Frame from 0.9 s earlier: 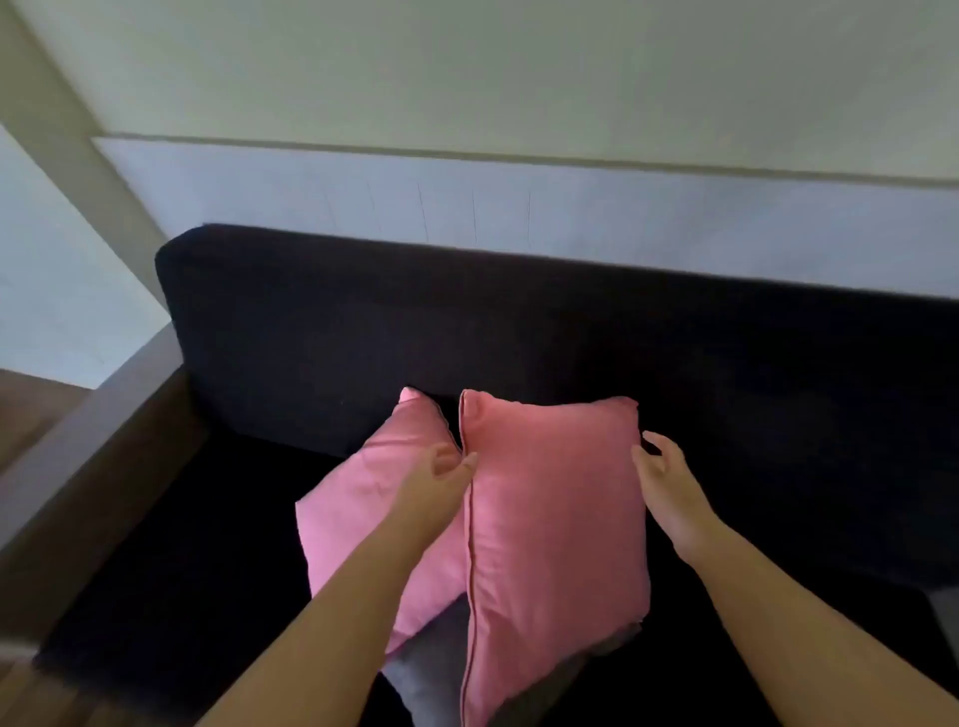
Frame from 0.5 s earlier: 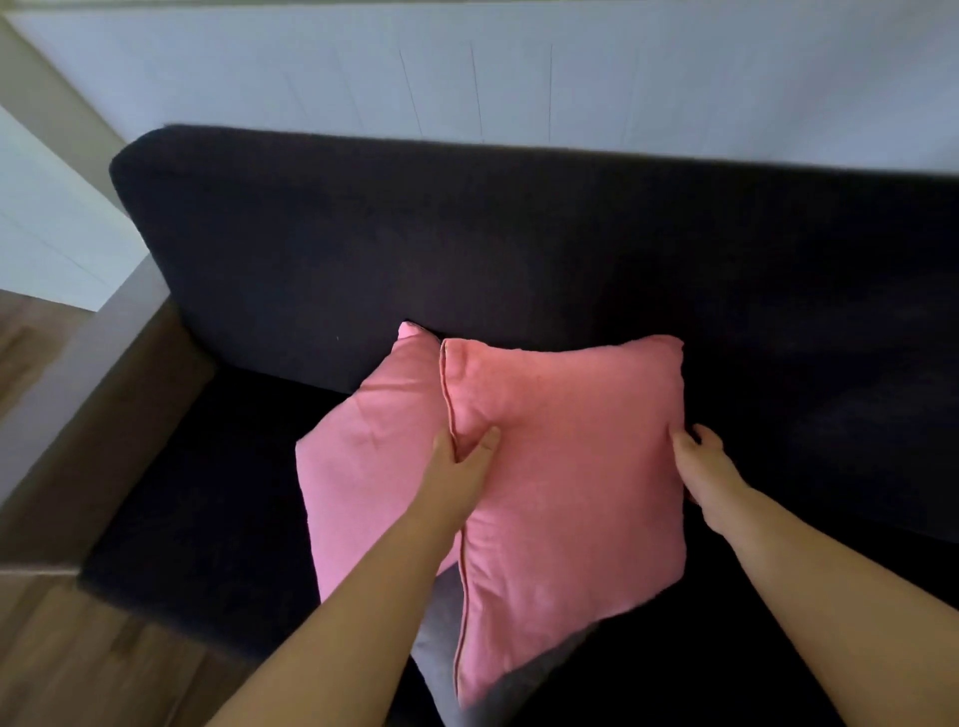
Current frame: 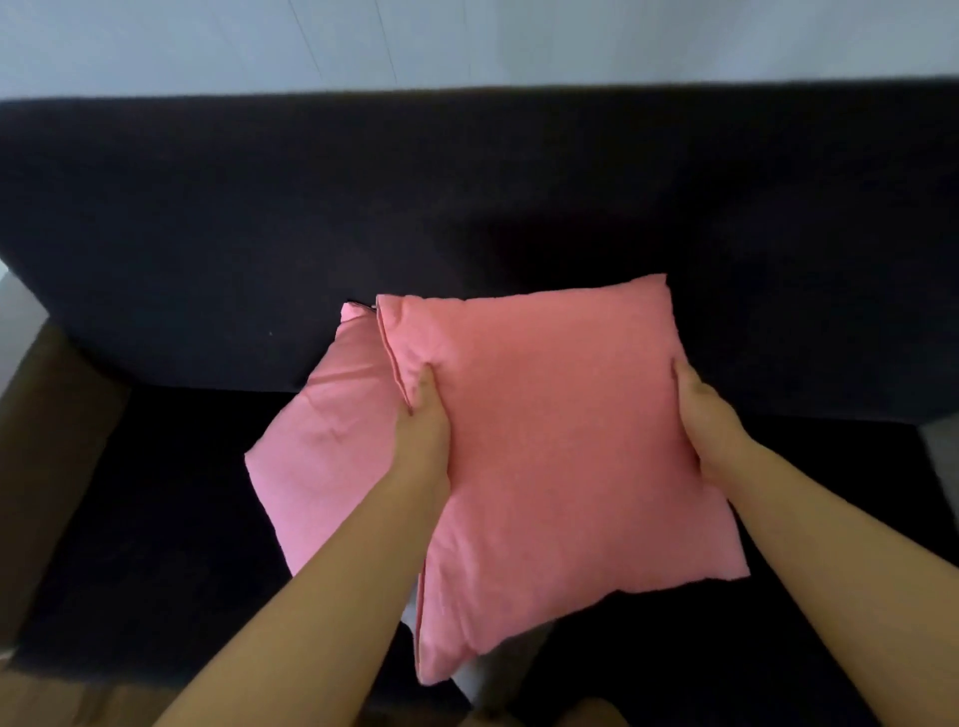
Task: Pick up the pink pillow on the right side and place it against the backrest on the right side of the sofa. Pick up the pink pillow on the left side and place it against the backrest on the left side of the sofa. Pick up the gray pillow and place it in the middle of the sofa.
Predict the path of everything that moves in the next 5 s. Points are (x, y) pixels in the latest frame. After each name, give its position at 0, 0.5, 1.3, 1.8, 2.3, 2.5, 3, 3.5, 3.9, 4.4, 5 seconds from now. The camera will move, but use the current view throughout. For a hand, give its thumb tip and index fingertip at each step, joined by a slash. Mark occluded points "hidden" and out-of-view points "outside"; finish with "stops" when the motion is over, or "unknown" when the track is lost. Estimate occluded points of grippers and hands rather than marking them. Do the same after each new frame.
pink pillow: (554, 457) (758, 447) (817, 419) (808, 403) stops
pink pillow: (333, 442) (333, 442) (333, 442) (333, 442) (333, 442) (333, 442) (333, 442) (365, 465) (194, 455) (164, 358) (160, 361)
gray pillow: (494, 672) (494, 672) (494, 672) (494, 672) (494, 672) (494, 672) (494, 672) (494, 672) (494, 672) (494, 672) (388, 502)
left hand: (426, 357)/(424, 392) (622, 329)/(627, 359) (840, 378)/(794, 324) (597, 377)/(599, 368) (221, 580)/(242, 565) (200, 597)/(225, 592) (225, 523)/(250, 527) (259, 478)/(304, 508) (52, 423)/(104, 445) (74, 360)/(52, 360) (247, 403)/(242, 417)
right hand: (683, 348)/(678, 380) outside outside (957, 372)/(947, 362) (535, 486)/(543, 444) (491, 497)/(507, 449) (455, 408)/(476, 382) (369, 395)/(424, 389) (215, 398)/(248, 396) (182, 355)/(233, 333) (497, 445)/(535, 445)

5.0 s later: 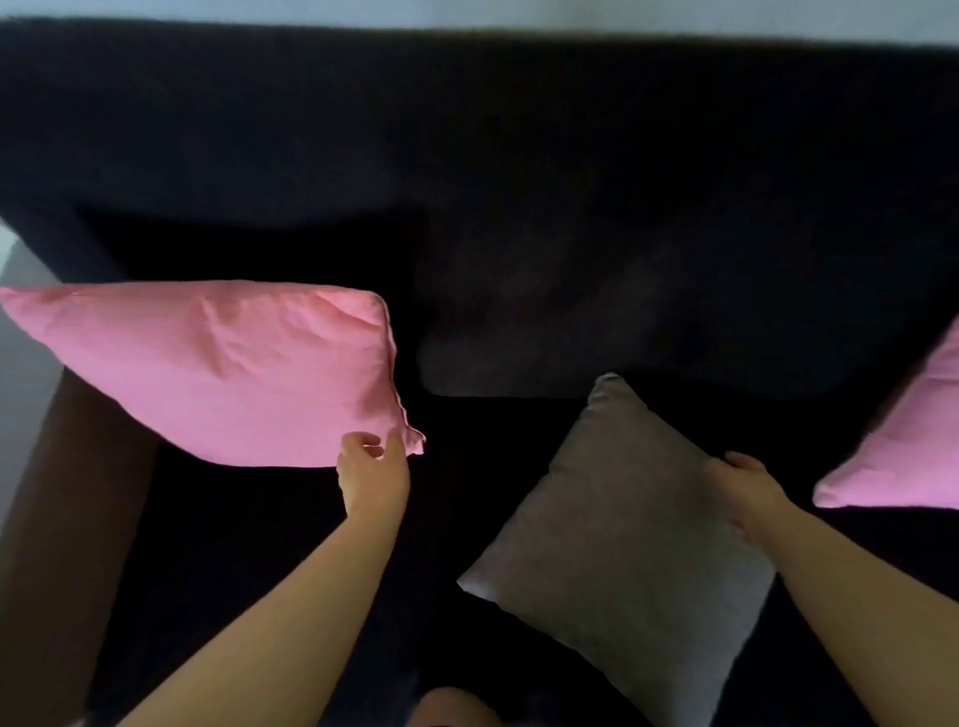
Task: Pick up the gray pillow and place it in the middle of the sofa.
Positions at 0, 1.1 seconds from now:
gray pillow: (629, 547) (628, 371)
left hand: (396, 427)/(385, 442) (645, 392)/(545, 384)
right hand: (702, 464)/(726, 459) (797, 379)/(814, 350)

